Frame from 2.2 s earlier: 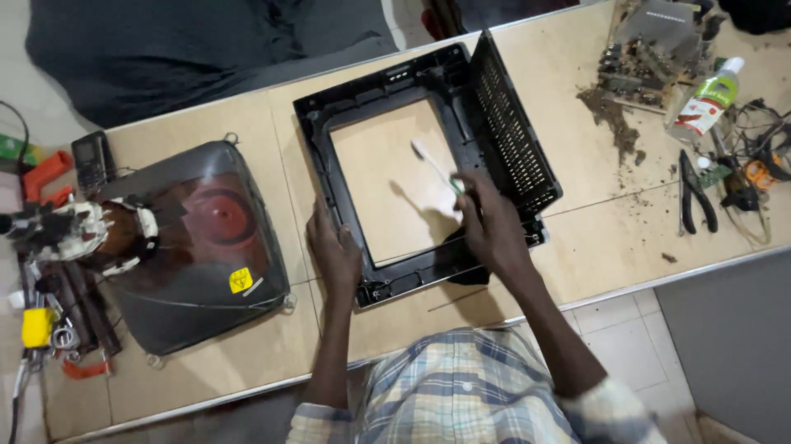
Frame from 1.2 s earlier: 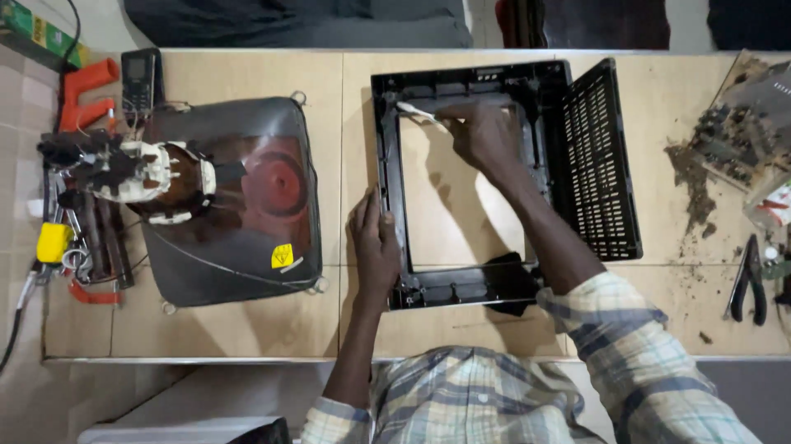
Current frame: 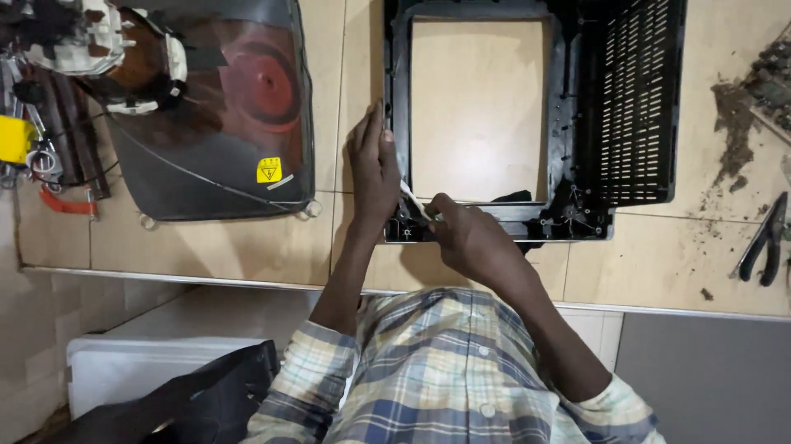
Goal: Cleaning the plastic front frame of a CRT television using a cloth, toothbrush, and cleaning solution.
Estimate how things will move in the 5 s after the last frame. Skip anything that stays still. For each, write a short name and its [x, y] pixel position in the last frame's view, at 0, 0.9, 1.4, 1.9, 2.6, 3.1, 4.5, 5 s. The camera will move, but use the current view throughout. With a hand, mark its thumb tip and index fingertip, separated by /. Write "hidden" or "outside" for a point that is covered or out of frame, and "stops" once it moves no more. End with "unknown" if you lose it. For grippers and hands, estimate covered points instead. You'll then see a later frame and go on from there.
white and green toothbrush: [425, 211] [428, 208] [427, 209] [498, 244] outside outside [696, 260] [675, 250]
small clear bottle with white cap: hidden hidden hidden hidden hidden outside [417, 170] [501, 112]
left hand: [385, 132]/[380, 99] [387, 131]/[379, 96] [387, 132]/[378, 98] [386, 133]/[380, 101] [398, 149]/[394, 124] [434, 192]/[433, 135] [460, 190]/[448, 172] [533, 125]/[535, 102]
right hand: [443, 242]/[432, 217] [442, 229]/[436, 216] [442, 229]/[434, 218] [525, 258]/[511, 247] outside outside [658, 269]/[662, 248] [651, 267]/[635, 257]

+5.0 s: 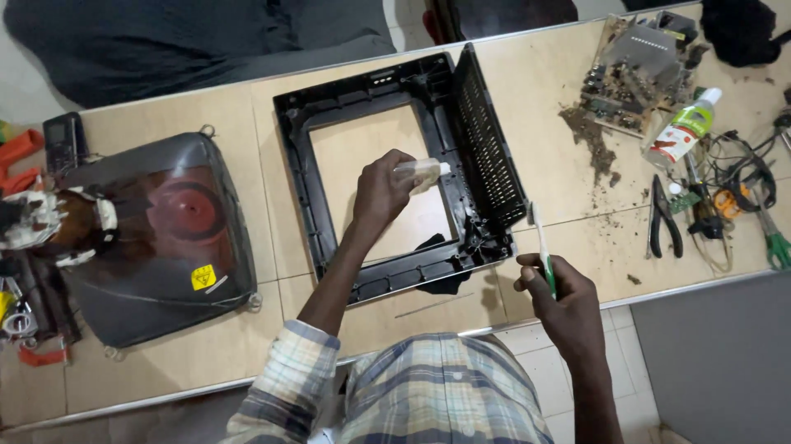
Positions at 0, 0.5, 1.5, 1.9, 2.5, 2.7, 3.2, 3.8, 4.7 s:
white and green toothbrush: [543, 250] [522, 251] [461, 197] [456, 179] [437, 137] [447, 173] [429, 130] [429, 121] [439, 127]
small clear bottle with white cap: [420, 173] [418, 169] [391, 197] stops
left hand: [416, 181]/[412, 164] [419, 177]/[416, 158] [397, 197]/[380, 189] stops
right hand: [528, 270]/[519, 264] [519, 269]/[510, 278] [451, 233]/[457, 204] [448, 217]/[445, 185] [441, 174]/[440, 143] [451, 200]/[449, 173] [436, 150]/[432, 134] [436, 160]/[432, 137] [446, 146]/[436, 136]

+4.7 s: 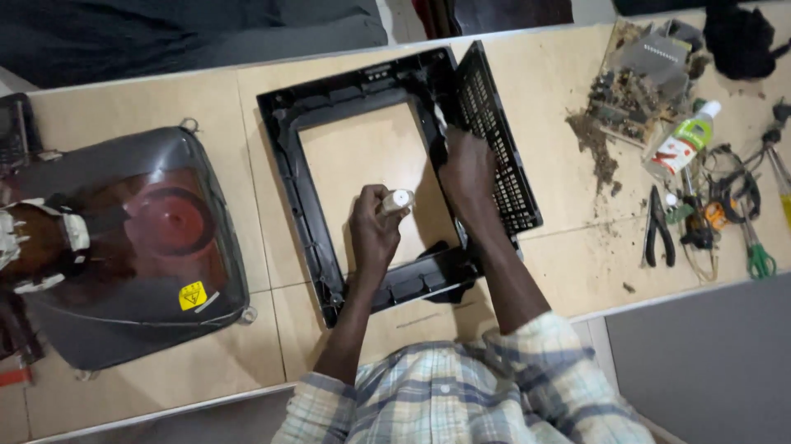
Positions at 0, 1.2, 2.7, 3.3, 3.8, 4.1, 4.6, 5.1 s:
black plastic TV front frame: [391, 183] [391, 183] [500, 190] [461, 153] [488, 201] [487, 201] [485, 197] [477, 198]
white and green toothbrush: [446, 132] [464, 216] [633, 222] [616, 305] [539, 250] [456, 249] [463, 257] [451, 246]
small clear bottle with white cap: [394, 203] [324, 219] [280, 267] stops
left hand: [406, 207]/[388, 196] [344, 221]/[312, 211] [339, 311]/[325, 298] [377, 253]/[370, 240] [370, 250]/[352, 212] stops
right hand: [453, 152]/[442, 141] [459, 231]/[456, 209] [586, 229]/[599, 227] [629, 300]/[593, 292] [565, 254]/[552, 234] [482, 249]/[473, 249] [478, 238]/[474, 243] [466, 230]/[460, 236]

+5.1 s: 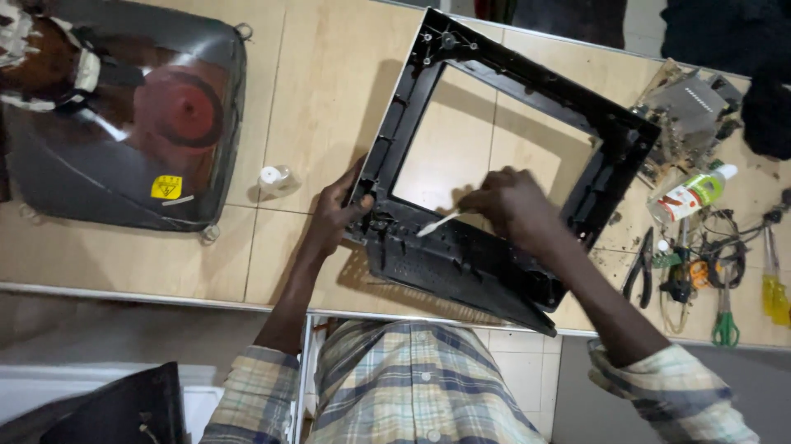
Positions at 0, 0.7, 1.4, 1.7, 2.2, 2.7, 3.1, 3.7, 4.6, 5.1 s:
black plastic TV front frame: [494, 166] [492, 169] [494, 174] [492, 177] [488, 176] [487, 178] [492, 178] [503, 176] [496, 180] [503, 182]
white and green toothbrush: [450, 218] [453, 231] [492, 257] [493, 263] [471, 234] [497, 243] [490, 240] [469, 241] [449, 234] [446, 252]
right hand: [469, 208]/[461, 212] [473, 225]/[463, 222] [508, 261]/[502, 255] [520, 269]/[508, 261] [496, 240]/[486, 233] [521, 242]/[509, 234] [518, 244]/[503, 232] [499, 240]/[491, 235] [477, 232]/[466, 228] [466, 251]/[453, 247]

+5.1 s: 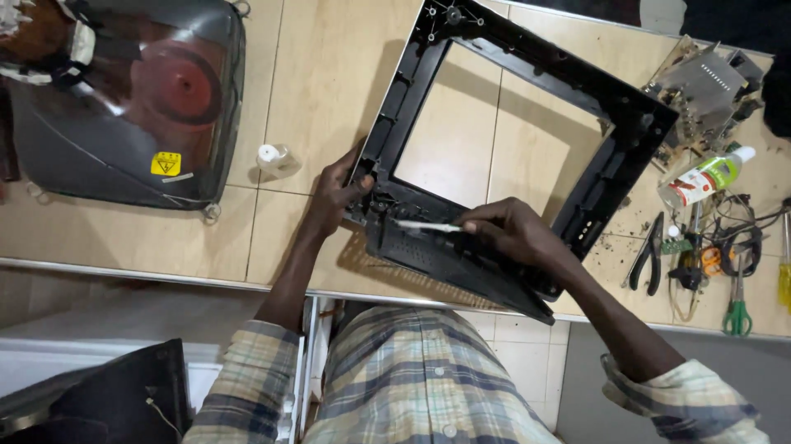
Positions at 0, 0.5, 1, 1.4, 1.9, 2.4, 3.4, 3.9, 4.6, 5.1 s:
black plastic TV front frame: [499, 150] [502, 142] [514, 148] [512, 148] [509, 142] [504, 146] [498, 139] [506, 138] [518, 138] [518, 139]
white and green toothbrush: [442, 227] [452, 234] [440, 247] [459, 253] [453, 250] [495, 221] [426, 187] [432, 194] [404, 200] [403, 193]
right hand: [463, 225]/[449, 222] [462, 240]/[456, 234] [450, 256]/[445, 264] [466, 277]/[460, 264] [462, 276]/[452, 270] [526, 243]/[517, 217] [447, 202]/[443, 199] [450, 198]/[446, 202] [422, 214]/[416, 211] [416, 208]/[413, 211]

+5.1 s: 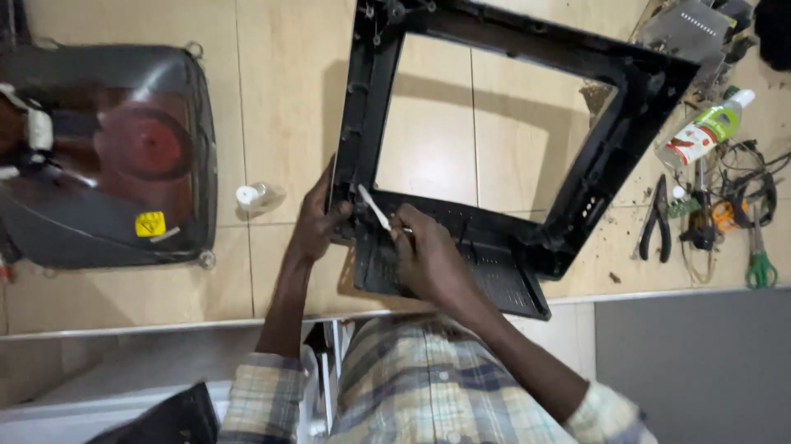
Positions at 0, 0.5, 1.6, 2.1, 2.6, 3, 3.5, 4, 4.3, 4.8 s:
black plastic TV front frame: [492, 143] [494, 145] [466, 152] [457, 149] [462, 144] [456, 150] [454, 158] [450, 155] [457, 151] [461, 151]
white and green toothbrush: [384, 221] [375, 215] [397, 213] [451, 216] [411, 206] [407, 153] [372, 158] [364, 137] [368, 144] [382, 139]
right hand: [400, 234]/[397, 237] [386, 227]/[381, 234] [417, 234]/[414, 222] [473, 218]/[466, 210] [439, 219]/[433, 210] [429, 139]/[423, 136] [374, 123]/[372, 134] [365, 101]/[366, 116] [384, 110]/[374, 126] [411, 103]/[387, 116]

